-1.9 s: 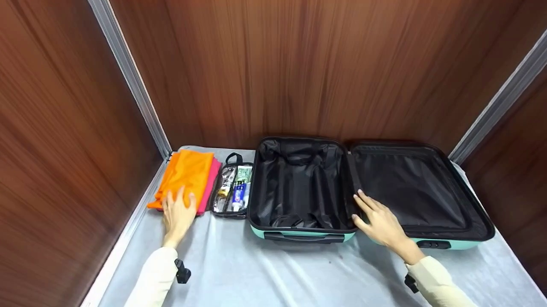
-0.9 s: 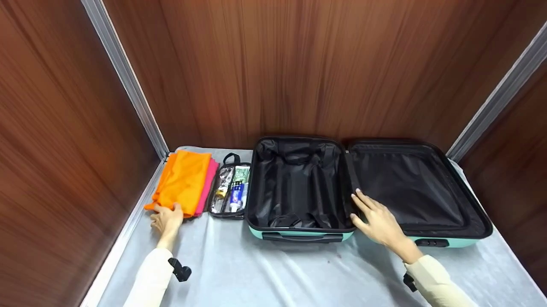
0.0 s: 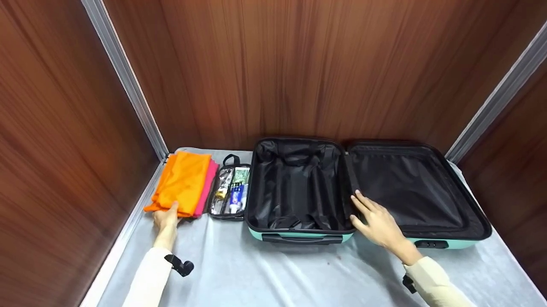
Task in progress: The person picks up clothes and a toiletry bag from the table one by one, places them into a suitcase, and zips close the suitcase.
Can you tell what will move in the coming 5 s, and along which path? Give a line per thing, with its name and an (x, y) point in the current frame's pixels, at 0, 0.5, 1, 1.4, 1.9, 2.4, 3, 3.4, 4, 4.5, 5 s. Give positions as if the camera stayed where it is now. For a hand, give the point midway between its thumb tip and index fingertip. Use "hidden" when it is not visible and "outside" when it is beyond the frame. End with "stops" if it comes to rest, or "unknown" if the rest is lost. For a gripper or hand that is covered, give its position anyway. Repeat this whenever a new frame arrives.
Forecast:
folded orange garment: (181, 183) (180, 183) (179, 188) (180, 191) (181, 193) (180, 194) (181, 193) (181, 190) (186, 182) (189, 178) (194, 175)
left hand: (174, 203) (177, 199) (172, 202) (178, 198) (180, 197) (179, 198) (178, 197) (175, 193) (180, 185) (185, 183) (189, 180)

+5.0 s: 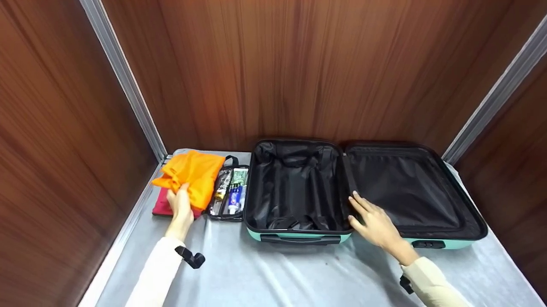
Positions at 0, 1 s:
folded orange garment: (193, 175) (206, 168)
left hand: (188, 180) (200, 173)

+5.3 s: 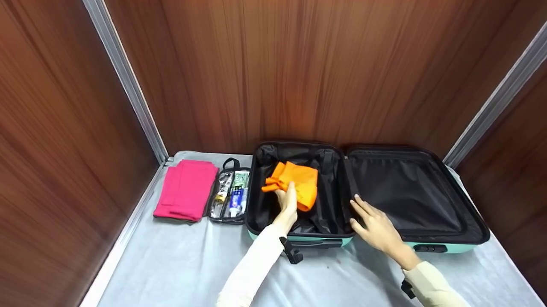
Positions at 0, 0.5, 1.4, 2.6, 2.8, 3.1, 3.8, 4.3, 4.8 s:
left hand: (290, 180) (295, 186) (290, 191) (301, 200) (301, 205) (300, 204) (297, 197) (295, 190) (283, 182)

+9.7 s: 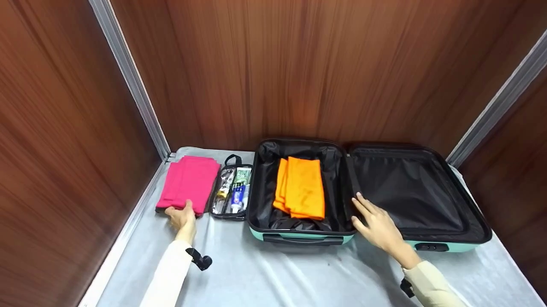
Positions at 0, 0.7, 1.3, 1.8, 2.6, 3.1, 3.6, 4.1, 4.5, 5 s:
left hand: (186, 203) (192, 206) (189, 201) (186, 201) (188, 203) (188, 198) (184, 198) (184, 192) (184, 187) (189, 178)

